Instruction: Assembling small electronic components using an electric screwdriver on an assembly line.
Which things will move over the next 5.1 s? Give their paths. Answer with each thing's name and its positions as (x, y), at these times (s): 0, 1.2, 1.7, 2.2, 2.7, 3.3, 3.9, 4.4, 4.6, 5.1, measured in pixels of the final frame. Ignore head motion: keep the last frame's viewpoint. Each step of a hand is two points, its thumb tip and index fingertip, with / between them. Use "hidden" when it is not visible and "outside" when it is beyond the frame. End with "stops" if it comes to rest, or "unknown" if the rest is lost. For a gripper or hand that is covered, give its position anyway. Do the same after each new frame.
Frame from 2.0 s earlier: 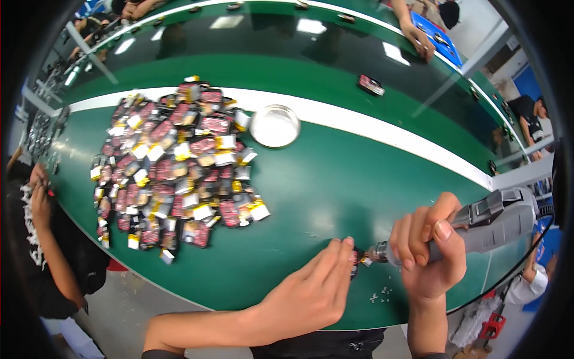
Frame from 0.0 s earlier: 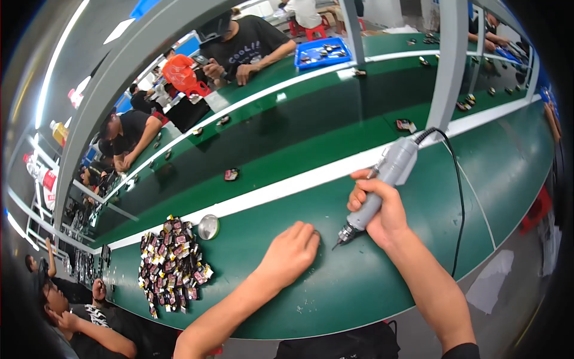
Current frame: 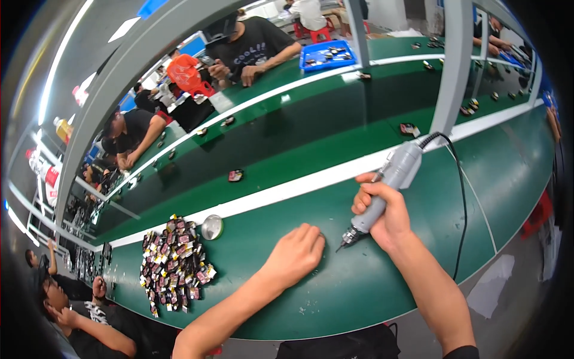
grey electric screwdriver: (385, 192) (246, 251) (253, 254) (258, 255) (263, 256) (250, 271) (263, 267) (283, 264) (285, 260) (333, 237)
small black and pink electronic module: (236, 176) (236, 176) (236, 176) (236, 176) (236, 176) (236, 176) (236, 176) (236, 176) (236, 176) (187, 195)
left hand: (312, 245)/(317, 236) (239, 301)/(250, 304) (237, 301)/(250, 307) (237, 301)/(252, 309) (245, 301)/(258, 306) (238, 303)/(252, 310) (259, 307)/(265, 314) (269, 308)/(275, 314) (255, 306)/(268, 303) (181, 202)/(174, 198)
right hand: (368, 184)/(360, 179) (241, 241)/(240, 235) (249, 242)/(248, 238) (252, 242)/(252, 236) (256, 246)/(260, 240) (243, 259)/(246, 252) (255, 264)/(255, 258) (270, 266)/(269, 260) (271, 260)/(272, 254) (324, 225)/(324, 222)

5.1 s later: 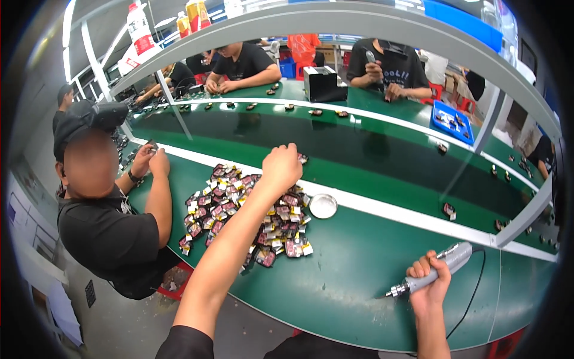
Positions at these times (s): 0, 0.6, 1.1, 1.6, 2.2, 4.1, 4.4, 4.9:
grey electric screwdriver: (434, 270) (437, 270) (438, 283) (422, 303) (391, 333) (421, 297) (415, 292) (409, 297)
small black and pink electronic module: (301, 159) (336, 236) (363, 303) (347, 297) (348, 308) (345, 325) (347, 329) (349, 329)
left hand: (300, 162)/(295, 153) (311, 159)/(309, 155) (336, 297)/(347, 280) (337, 302)/(341, 290) (339, 311)/(351, 301) (333, 328)/(340, 315) stops
right hand: (435, 259)/(433, 257) (435, 258)/(433, 258) (437, 273)/(436, 271) (424, 297)/(423, 293) (382, 330)/(380, 325) (416, 290)/(408, 294) (410, 288)/(402, 293) (404, 298)/(400, 302)

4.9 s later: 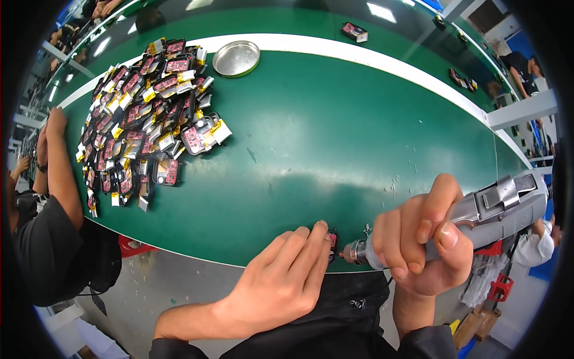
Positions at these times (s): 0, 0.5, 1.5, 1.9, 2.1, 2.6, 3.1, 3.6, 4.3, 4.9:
grey electric screwdriver: (453, 223) (458, 226) (449, 215) (446, 214) (446, 215) (445, 222) (453, 227) (467, 257) (450, 260) (455, 242)
left hand: (310, 261)/(318, 238) (311, 264)/(320, 239) (315, 271)/(322, 241) (314, 271)/(321, 241) (316, 272)/(323, 241) (316, 270)/(322, 239) (319, 264)/(322, 238) (321, 265)/(327, 238) (318, 264)/(323, 238) (325, 268)/(323, 243)
right hand: (446, 226)/(431, 228) (451, 220)/(434, 226) (458, 200)/(439, 205) (460, 197)/(441, 202) (461, 198)/(442, 203) (460, 205)/(443, 210) (402, 232)/(405, 227) (464, 253)/(447, 250) (454, 259)/(437, 252) (365, 235)/(381, 236)

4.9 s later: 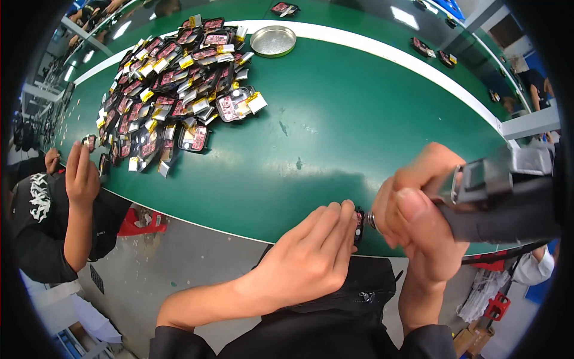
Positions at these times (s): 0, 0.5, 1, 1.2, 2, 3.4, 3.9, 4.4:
grey electric screwdriver: (471, 202) (482, 206) (471, 214) (488, 214) (477, 232) (475, 234) (475, 247) (473, 245)
left hand: (341, 247)/(341, 222) (340, 249)/(344, 221) (331, 250)/(339, 220) (337, 242)/(346, 216) (400, 153)/(416, 138) (359, 246)/(360, 250) (360, 257)/(366, 271) (370, 252)/(365, 283)
right hand: (393, 191)/(405, 200) (409, 193)/(413, 204) (374, 198)/(387, 202) (446, 225)/(432, 206) (482, 224)/(478, 221) (493, 218)/(492, 209) (497, 233)/(498, 227) (492, 230)/(492, 227)

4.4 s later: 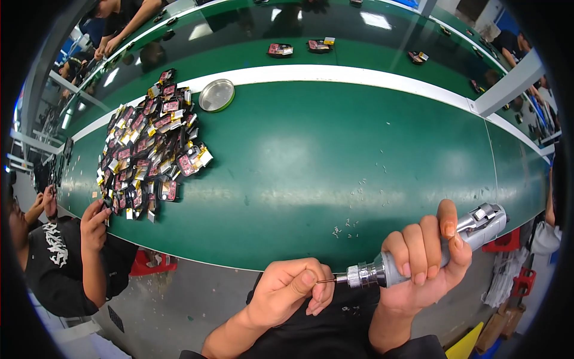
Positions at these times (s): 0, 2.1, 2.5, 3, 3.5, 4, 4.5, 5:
grey electric screwdriver: (430, 253) (445, 233) (465, 216) (431, 247) (362, 279) (367, 279) (432, 252) (400, 226)
small black and pink electronic module: (167, 75) (167, 75) (135, 69) (297, 235) (306, 242) (322, 257) (322, 268) (330, 270)
left hand: (309, 271)/(315, 298) (137, 87)/(128, 83) (150, 79)/(145, 76) (281, 247)/(291, 220) (285, 250)/(294, 232) (299, 274)/(306, 254) (301, 279)/(306, 254) (304, 275)/(308, 255)
right hand: (456, 232)/(452, 229) (449, 217)/(448, 212) (449, 225)/(446, 216) (435, 236)/(431, 233) (338, 282)/(335, 278) (324, 286)/(323, 278) (457, 250)/(436, 257) (415, 223)/(398, 225)

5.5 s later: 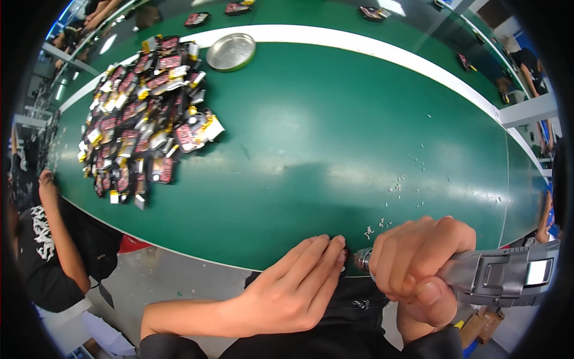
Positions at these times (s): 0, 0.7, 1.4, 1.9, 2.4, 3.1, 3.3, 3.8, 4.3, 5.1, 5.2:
grey electric screwdriver: (462, 271) (480, 251) (469, 250) (465, 249) (466, 279) (463, 292) (456, 267) (450, 250) (452, 249) (399, 286) (393, 286)
small black and pink electronic module: (196, 20) (196, 20) (196, 20) (196, 20) (196, 20) (196, 20) (196, 20) (196, 20) (148, 5) (337, 249) (337, 249)
left hand: (324, 274)/(329, 252) (110, 125)/(102, 97) (394, 163)/(403, 156) (317, 180)/(319, 182) (326, 291)/(337, 292) (333, 287)/(333, 286) (328, 277)/(328, 261) (134, 41)/(126, 37) (152, 34)/(148, 28) (316, 259)/(333, 243) (317, 261)/(333, 244)
right hand: (421, 289)/(418, 274) (487, 244)/(477, 246) (461, 250)/(464, 242) (462, 248)/(465, 242) (492, 268)/(494, 260) (468, 294)/(476, 283) (467, 264)/(472, 257) (453, 244)/(454, 235) (451, 244)/(452, 237) (366, 295)/(370, 285) (356, 296)/(360, 285)

